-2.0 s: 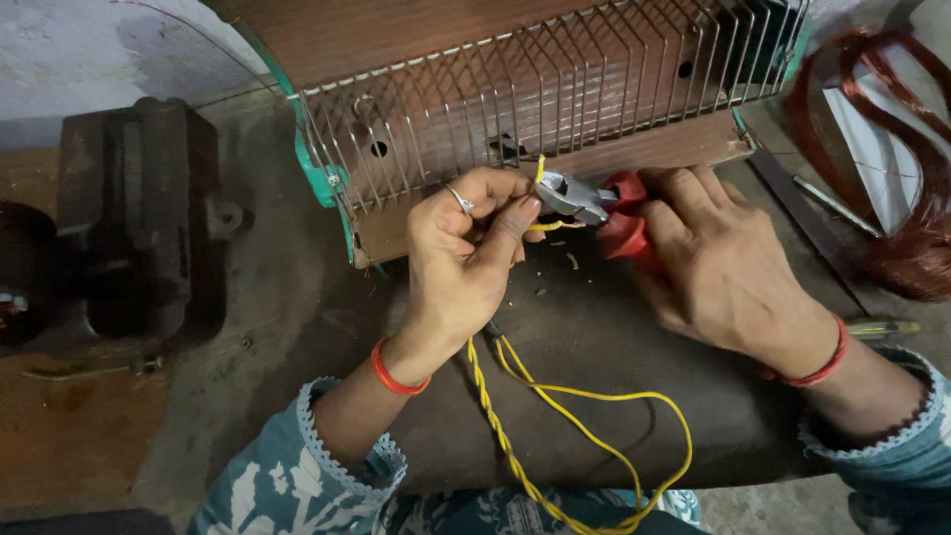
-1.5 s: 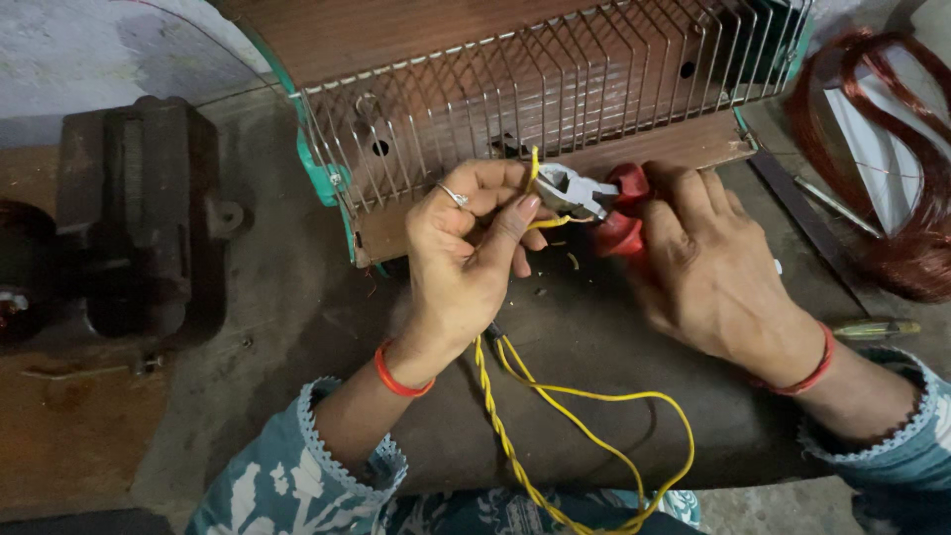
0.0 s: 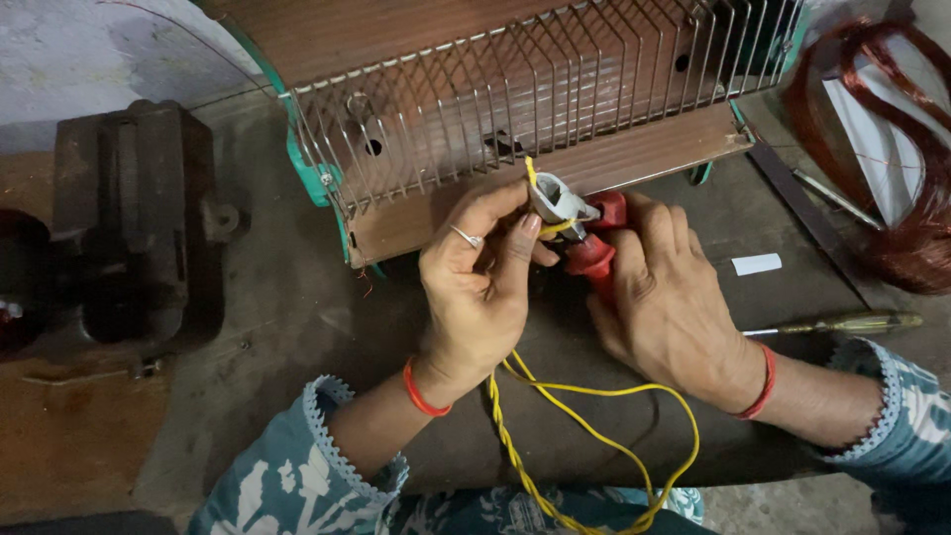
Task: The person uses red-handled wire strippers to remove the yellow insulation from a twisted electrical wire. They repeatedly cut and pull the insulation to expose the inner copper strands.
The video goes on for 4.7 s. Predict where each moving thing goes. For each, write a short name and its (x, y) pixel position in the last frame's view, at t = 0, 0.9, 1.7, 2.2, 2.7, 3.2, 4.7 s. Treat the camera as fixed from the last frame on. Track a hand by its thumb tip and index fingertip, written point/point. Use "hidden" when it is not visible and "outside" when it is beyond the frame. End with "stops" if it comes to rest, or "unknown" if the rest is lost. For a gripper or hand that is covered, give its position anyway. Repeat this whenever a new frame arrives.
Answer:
red-handled wire cutters: (588, 235) (586, 236) (589, 233) (592, 235) (617, 244) (605, 229) (589, 237)
left hand: (533, 220)/(530, 188) (521, 217)/(529, 196) (524, 220)/(529, 194) (525, 219)/(527, 197) (519, 205)/(525, 179) (521, 215)/(526, 183) (524, 219)/(534, 184)
right hand: (598, 299)/(609, 229) (598, 293)/(608, 227) (603, 278)/(614, 222) (607, 281)/(611, 221) (639, 314)/(597, 273) (623, 293)/(623, 232) (599, 300)/(613, 232)

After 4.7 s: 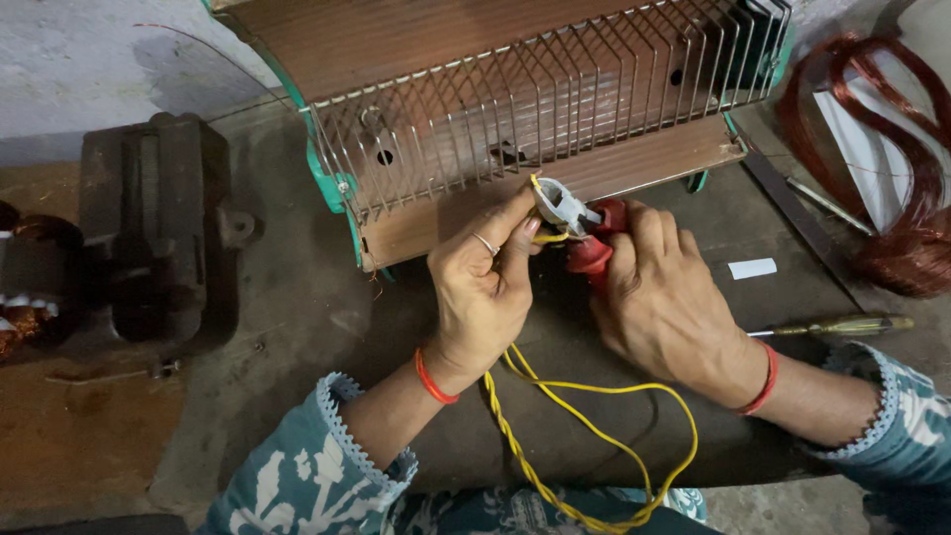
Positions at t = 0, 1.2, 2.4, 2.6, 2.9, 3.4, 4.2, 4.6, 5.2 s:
red-handled wire cutters: (590, 238) (625, 257) (593, 234) (593, 233) (592, 236) (594, 239) (595, 242) (596, 240) (609, 230)
right hand: (600, 299)/(613, 233) (662, 312)/(645, 300) (601, 307)/(606, 229) (596, 304)/(602, 227) (596, 304)/(605, 230) (596, 305)/(610, 230) (596, 305)/(600, 242) (601, 296)/(611, 236) (615, 264)/(618, 208)

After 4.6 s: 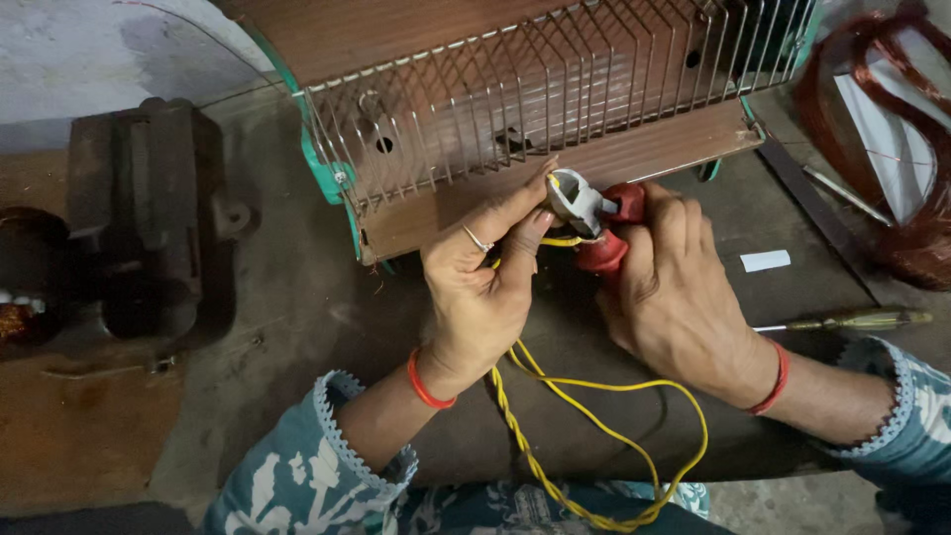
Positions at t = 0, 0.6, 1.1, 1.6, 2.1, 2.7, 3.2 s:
red-handled wire cutters: (605, 229) (618, 218) (619, 220) (627, 224) (648, 223) (630, 212) (624, 212)
yellow twisted electrical wire: (513, 424) (514, 422) (513, 417) (510, 417) (490, 416) (493, 407) (494, 409)
left hand: (542, 219)/(544, 179) (535, 205)/(543, 168) (528, 201)/(547, 160) (527, 195)/(549, 151) (533, 199)/(557, 170) (535, 194)/(545, 169) (534, 197)/(541, 166)
right hand: (609, 287)/(621, 225) (624, 254)/(629, 195) (628, 263)/(628, 207) (647, 281)/(632, 229) (697, 283)/(633, 257) (655, 270)/(636, 221) (638, 272)/(648, 216)

